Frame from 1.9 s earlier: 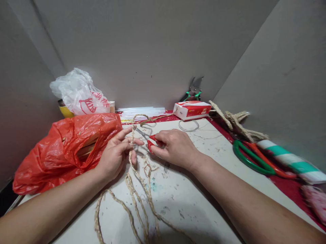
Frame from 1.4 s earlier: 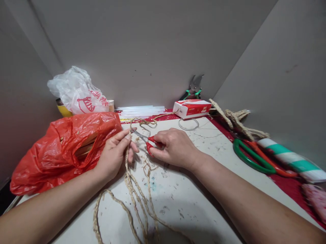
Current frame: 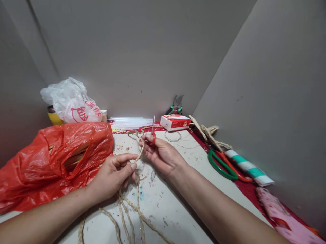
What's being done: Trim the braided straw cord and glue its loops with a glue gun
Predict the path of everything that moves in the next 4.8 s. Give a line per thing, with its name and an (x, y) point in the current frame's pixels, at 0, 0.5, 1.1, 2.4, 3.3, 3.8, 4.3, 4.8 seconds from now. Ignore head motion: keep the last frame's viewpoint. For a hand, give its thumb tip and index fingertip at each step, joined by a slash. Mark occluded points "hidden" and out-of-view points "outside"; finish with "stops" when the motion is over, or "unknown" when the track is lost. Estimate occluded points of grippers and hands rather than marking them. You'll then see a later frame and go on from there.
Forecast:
small red-handled scissors: (153, 131) (156, 129) (145, 133) (153, 128) (148, 131) (149, 130) (133, 152) (134, 150)
braided straw cord: (125, 179) (132, 177) (139, 174) (135, 170) (135, 171) (136, 171) (109, 182) (109, 184)
left hand: (137, 164)/(140, 158) (141, 167)/(143, 164) (144, 170)/(144, 173) (137, 161)/(136, 166) (137, 159)/(141, 162) (135, 158)/(141, 157) (121, 144)/(125, 141) (123, 146)/(124, 143)
right hand: (146, 136)/(145, 137) (148, 133)/(150, 132) (138, 142)/(140, 138) (147, 136)/(150, 133) (143, 142)/(146, 138) (145, 140)/(146, 139) (138, 161)/(144, 160) (138, 158)/(144, 158)

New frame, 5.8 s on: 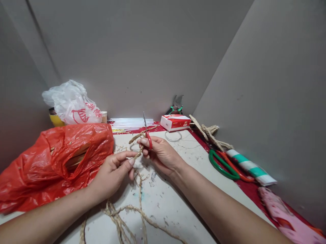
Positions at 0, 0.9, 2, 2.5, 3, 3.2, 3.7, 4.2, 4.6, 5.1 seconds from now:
small red-handled scissors: (147, 132) (156, 126) (147, 132) (153, 132) (150, 133) (152, 132) (134, 150) (135, 151) (136, 149) (143, 136)
braided straw cord: (131, 164) (132, 164) (132, 163) (137, 165) (130, 179) (124, 172) (111, 173) (111, 175) (110, 175) (124, 185)
left hand: (136, 160)/(140, 157) (138, 163)/(140, 168) (136, 163)/(136, 161) (139, 163)/(138, 164) (143, 170)/(142, 166) (135, 159)/(137, 156) (124, 148)/(124, 143) (125, 149)/(125, 147) (123, 149)/(123, 146) (136, 170)/(144, 165)
right hand: (140, 140)/(138, 143) (150, 134)/(148, 132) (144, 139)/(144, 144) (145, 135)/(145, 139) (143, 137)/(144, 142) (146, 133)/(145, 139) (140, 159)/(147, 161) (140, 157)/(147, 160) (141, 155)/(146, 161) (139, 144)/(143, 149)

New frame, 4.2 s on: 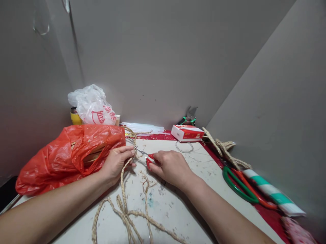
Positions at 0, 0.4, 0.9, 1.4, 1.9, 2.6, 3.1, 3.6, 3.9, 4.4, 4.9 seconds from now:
small red-handled scissors: (146, 155) (147, 154) (156, 142) (167, 134) (173, 127) (167, 134) (178, 134) (159, 139) (140, 160) stops
braided straw cord: (122, 176) (121, 175) (134, 187) (135, 183) (146, 170) (130, 188) (139, 194) (123, 188) (130, 190) stops
left hand: (138, 152)/(138, 150) (136, 151)/(135, 149) (147, 174)/(155, 171) (149, 172)/(150, 169) (163, 149)/(162, 150) (159, 161)/(149, 156) (157, 159)/(163, 161) (135, 155)/(130, 155) (132, 155)/(129, 155) (130, 155)/(129, 153) (128, 154)/(127, 153)
right hand: (151, 162)/(157, 166) (151, 160)/(156, 168) (151, 149)/(155, 155) (163, 136)/(164, 143) (165, 131)/(169, 142) (163, 136)/(164, 145) (173, 134)/(170, 140) (154, 144)/(158, 156) (144, 168)/(149, 167) (144, 168)/(148, 163) (145, 166)/(150, 169)

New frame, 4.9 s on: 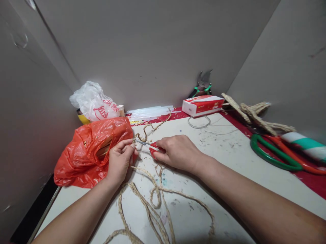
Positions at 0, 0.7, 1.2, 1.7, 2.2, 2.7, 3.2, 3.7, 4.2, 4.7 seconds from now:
small red-handled scissors: (149, 146) (150, 149) (150, 146) (148, 145) (147, 149) (148, 147) (155, 134) (161, 123) (162, 122) (163, 120)
braided straw cord: (144, 174) (146, 174) (145, 173) (145, 175) (146, 175) (146, 175) (150, 178) (155, 180) (164, 173) (163, 173)
left hand: (135, 144)/(134, 142) (134, 148)/(136, 147) (129, 145)/(130, 143) (134, 142)/(133, 142) (135, 143)/(135, 142) (135, 143)/(135, 140) (142, 149)/(144, 144) (150, 156)/(150, 154) (158, 158)/(155, 163) (160, 165)/(156, 168)
right hand: (155, 151)/(161, 152) (153, 155)/(164, 156) (155, 151)/(163, 155) (153, 149)/(160, 154) (152, 154)/(161, 156) (153, 152)/(160, 158) (149, 136)/(147, 147) (155, 129)/(165, 139) (156, 128)/(164, 137) (158, 126)/(169, 136)

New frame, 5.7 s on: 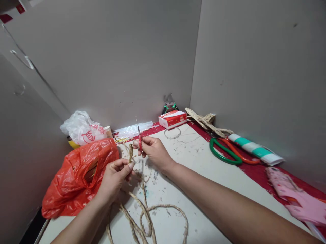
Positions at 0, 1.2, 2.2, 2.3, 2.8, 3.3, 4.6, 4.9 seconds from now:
small red-handled scissors: (140, 138) (131, 157) (131, 157) (131, 156) (131, 162) (133, 152) (132, 160) (133, 159)
braided straw cord: (131, 194) (128, 190) (126, 192) (126, 193) (124, 195) (125, 195) (124, 189) (123, 189)
left hand: (135, 164)/(133, 167) (121, 161)/(119, 154) (118, 161)/(118, 160) (117, 163)/(119, 160) (116, 161)/(117, 158) (116, 161)/(118, 159) (120, 160)/(120, 155) (120, 160)/(119, 155)
right hand: (133, 143)/(137, 149) (135, 162)/(139, 160) (134, 163)/(140, 162) (134, 162)/(141, 161) (134, 168)/(142, 167) (132, 157)/(138, 167) (138, 166)/(141, 163) (137, 165)/(141, 159)

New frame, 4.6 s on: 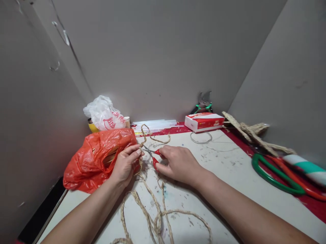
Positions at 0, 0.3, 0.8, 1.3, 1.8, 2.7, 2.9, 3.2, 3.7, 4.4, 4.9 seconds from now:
braided straw cord: (143, 181) (142, 182) (142, 181) (141, 182) (138, 182) (135, 183) (136, 184) (134, 185) stops
right hand: (158, 162)/(162, 159) (157, 160)/(162, 155) (157, 159)/(163, 165) (157, 161)/(166, 166) (157, 162)/(165, 167) (158, 161)/(163, 160) (159, 161)/(164, 161) (158, 161)/(162, 159) stops

